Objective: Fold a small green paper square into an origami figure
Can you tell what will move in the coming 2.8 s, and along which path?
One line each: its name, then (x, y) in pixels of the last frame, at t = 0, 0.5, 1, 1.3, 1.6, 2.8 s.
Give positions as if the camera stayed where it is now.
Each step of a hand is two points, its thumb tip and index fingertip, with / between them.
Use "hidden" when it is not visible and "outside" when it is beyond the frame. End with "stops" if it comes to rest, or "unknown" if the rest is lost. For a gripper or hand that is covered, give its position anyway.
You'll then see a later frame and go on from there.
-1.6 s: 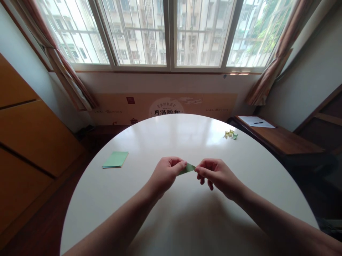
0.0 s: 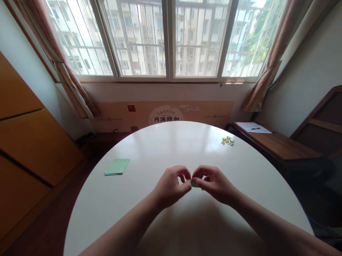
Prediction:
small folded green origami paper: (194, 183) (194, 187) (202, 169) (198, 177) (195, 184) (195, 173)
left hand: (188, 183)/(191, 184) (188, 184)/(190, 184) (177, 170)/(178, 172) (191, 176)/(191, 179) (194, 183)/(192, 188) (190, 173)/(188, 178)
right hand: (192, 180)/(192, 183) (192, 182)/(191, 184) (202, 166)/(203, 169) (197, 173)/(198, 176) (196, 183)/(198, 185) (197, 172)/(198, 175)

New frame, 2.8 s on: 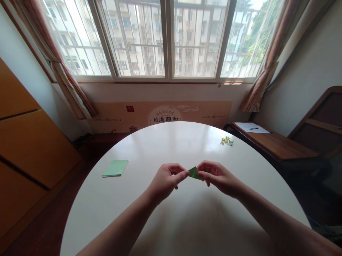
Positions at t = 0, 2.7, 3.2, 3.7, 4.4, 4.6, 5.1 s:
small folded green origami paper: (195, 174) (179, 169) (180, 166) (189, 172) (186, 169) stops
left hand: (190, 174)/(188, 179) (180, 163)/(179, 169) (179, 162)/(179, 166) (189, 168)/(184, 175) (185, 166)/(184, 174) (187, 164)/(185, 170) (188, 167)/(185, 170)

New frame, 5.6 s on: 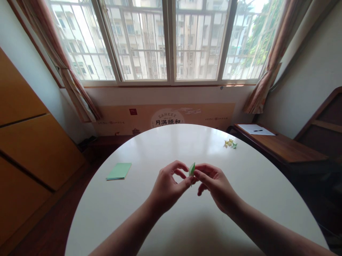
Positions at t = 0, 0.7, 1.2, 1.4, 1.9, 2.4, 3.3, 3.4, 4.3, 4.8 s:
small folded green origami paper: (192, 171) (193, 172) (194, 172) (194, 172) (193, 172) (192, 172) (191, 180) (191, 180) (191, 175) (190, 171)
left hand: (195, 177)/(190, 174) (196, 178)/(193, 181) (197, 178)/(194, 181) (197, 178)/(193, 181) (196, 178)/(193, 181) (196, 177)/(193, 181) (188, 177)/(193, 168) (187, 175)/(191, 168) (185, 177)/(188, 178) (188, 174)/(188, 176)

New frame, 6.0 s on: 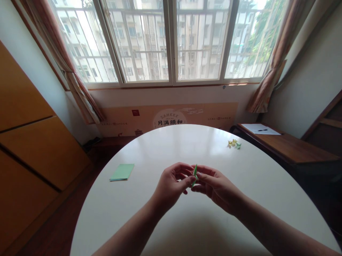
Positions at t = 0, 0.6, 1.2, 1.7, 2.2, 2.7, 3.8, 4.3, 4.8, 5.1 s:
small folded green origami paper: (195, 174) (195, 174) (196, 173) (195, 174) (196, 175) (195, 175) (190, 174) stops
left hand: (197, 178)/(194, 173) (198, 178)/(194, 174) (198, 180)/(194, 175) (198, 180)/(193, 178) (198, 182)/(192, 179) (196, 180)/(191, 178) (189, 176)/(190, 176) (188, 175)/(190, 178) (187, 177)/(190, 167) (189, 176)/(194, 172)
right hand: (196, 172)/(190, 170) (196, 173)/(189, 168) (196, 173)/(189, 167) (195, 173)/(189, 167) (195, 173)/(189, 168) (196, 172)/(190, 169) (193, 174)/(188, 173) (195, 170)/(188, 179) (195, 172)/(188, 177) (195, 172)/(190, 179)

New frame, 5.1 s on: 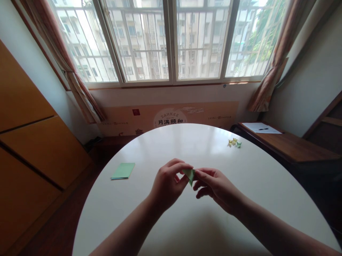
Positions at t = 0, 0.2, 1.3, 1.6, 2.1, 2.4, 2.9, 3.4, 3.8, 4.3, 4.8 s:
small folded green origami paper: (189, 175) (190, 175) (191, 173) (190, 175) (189, 177) (188, 178) (188, 179) (189, 179) (191, 179) (193, 181) (194, 178)
left hand: (189, 175)/(195, 171) (186, 173)/(193, 171) (187, 178)/(195, 171) (189, 177)/(197, 173) (191, 177)/(196, 176) (190, 178)/(196, 178) (189, 176)/(194, 179) (190, 174)/(198, 175) (192, 176)/(190, 181) (192, 176)/(192, 181) (189, 173)/(188, 180)
right hand: (195, 171)/(190, 178) (196, 172)/(191, 180) (194, 172)/(194, 172) (194, 173)/(193, 174) (193, 176)/(189, 178) (193, 175)/(188, 177) (193, 178)/(187, 179) (196, 171)/(190, 177) (195, 174)/(187, 176) (195, 177)/(187, 174) (198, 177)/(190, 173)

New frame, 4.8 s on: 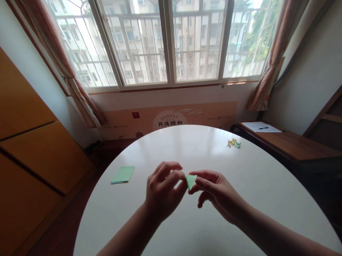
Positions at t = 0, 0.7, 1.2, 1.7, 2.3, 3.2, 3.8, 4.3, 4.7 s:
small folded green origami paper: (191, 181) (195, 176) (195, 174) (193, 175) (193, 177) (198, 174) (194, 176) stops
left hand: (186, 176)/(184, 183) (184, 178)/(196, 178) (193, 178)/(203, 174) (197, 178)/(204, 180) (196, 183)/(203, 184) (186, 169)/(193, 176) (197, 178)/(199, 177) (195, 176)/(198, 181) (194, 176)/(195, 175)
right hand: (194, 180)/(187, 176) (199, 172)/(192, 169) (201, 180)/(198, 170) (197, 186)/(194, 181) (199, 188)/(195, 188) (205, 173)/(203, 167) (198, 171)/(195, 171) (197, 172)/(192, 171) (197, 177)/(193, 172)

